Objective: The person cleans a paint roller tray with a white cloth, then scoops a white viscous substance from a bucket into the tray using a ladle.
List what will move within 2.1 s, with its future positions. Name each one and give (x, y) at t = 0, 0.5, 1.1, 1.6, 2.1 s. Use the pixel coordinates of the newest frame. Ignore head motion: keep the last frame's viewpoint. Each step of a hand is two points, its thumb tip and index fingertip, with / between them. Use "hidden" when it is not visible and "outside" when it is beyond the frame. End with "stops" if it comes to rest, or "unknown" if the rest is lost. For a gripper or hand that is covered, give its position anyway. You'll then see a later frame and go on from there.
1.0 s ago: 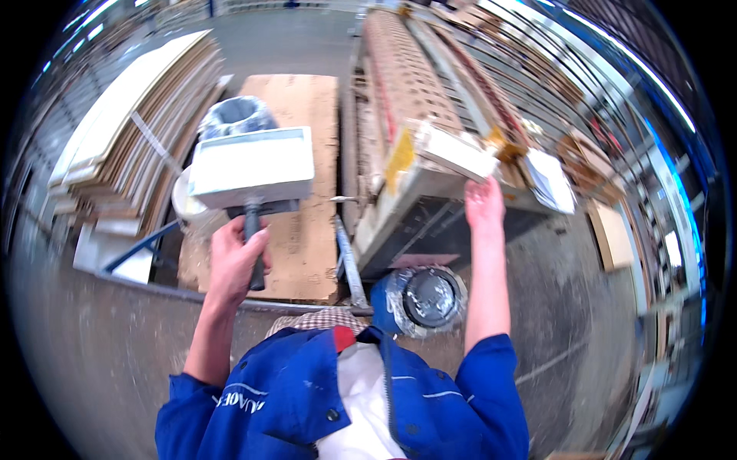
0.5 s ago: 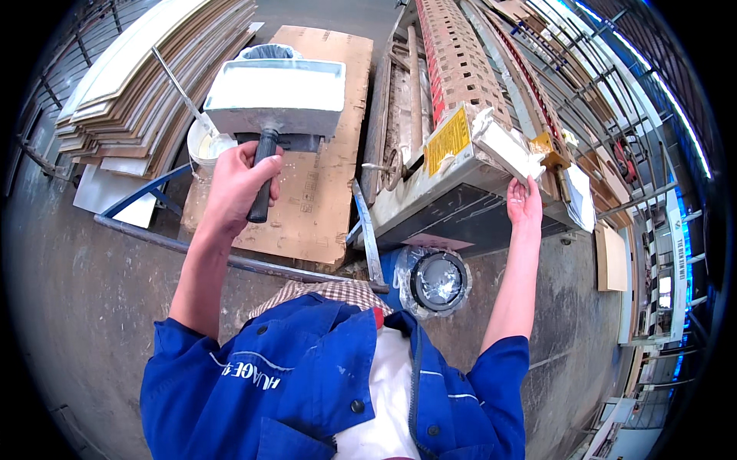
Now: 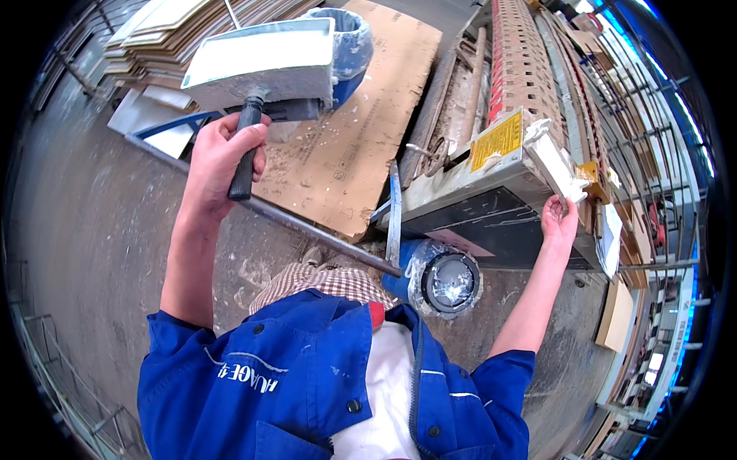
metal paint roller tray with black handle: (260, 76) (263, 128) (541, 118) (630, 173) (608, 159)
left hand: (262, 125)/(270, 125) (277, 183)/(275, 175) (518, 165)/(501, 157) (623, 182)/(612, 182) (598, 167)/(590, 167)
right hand: (567, 197)/(564, 195) (562, 186)/(557, 184) (491, 251)/(492, 246) (384, 361)/(378, 361) (402, 333)/(399, 333)

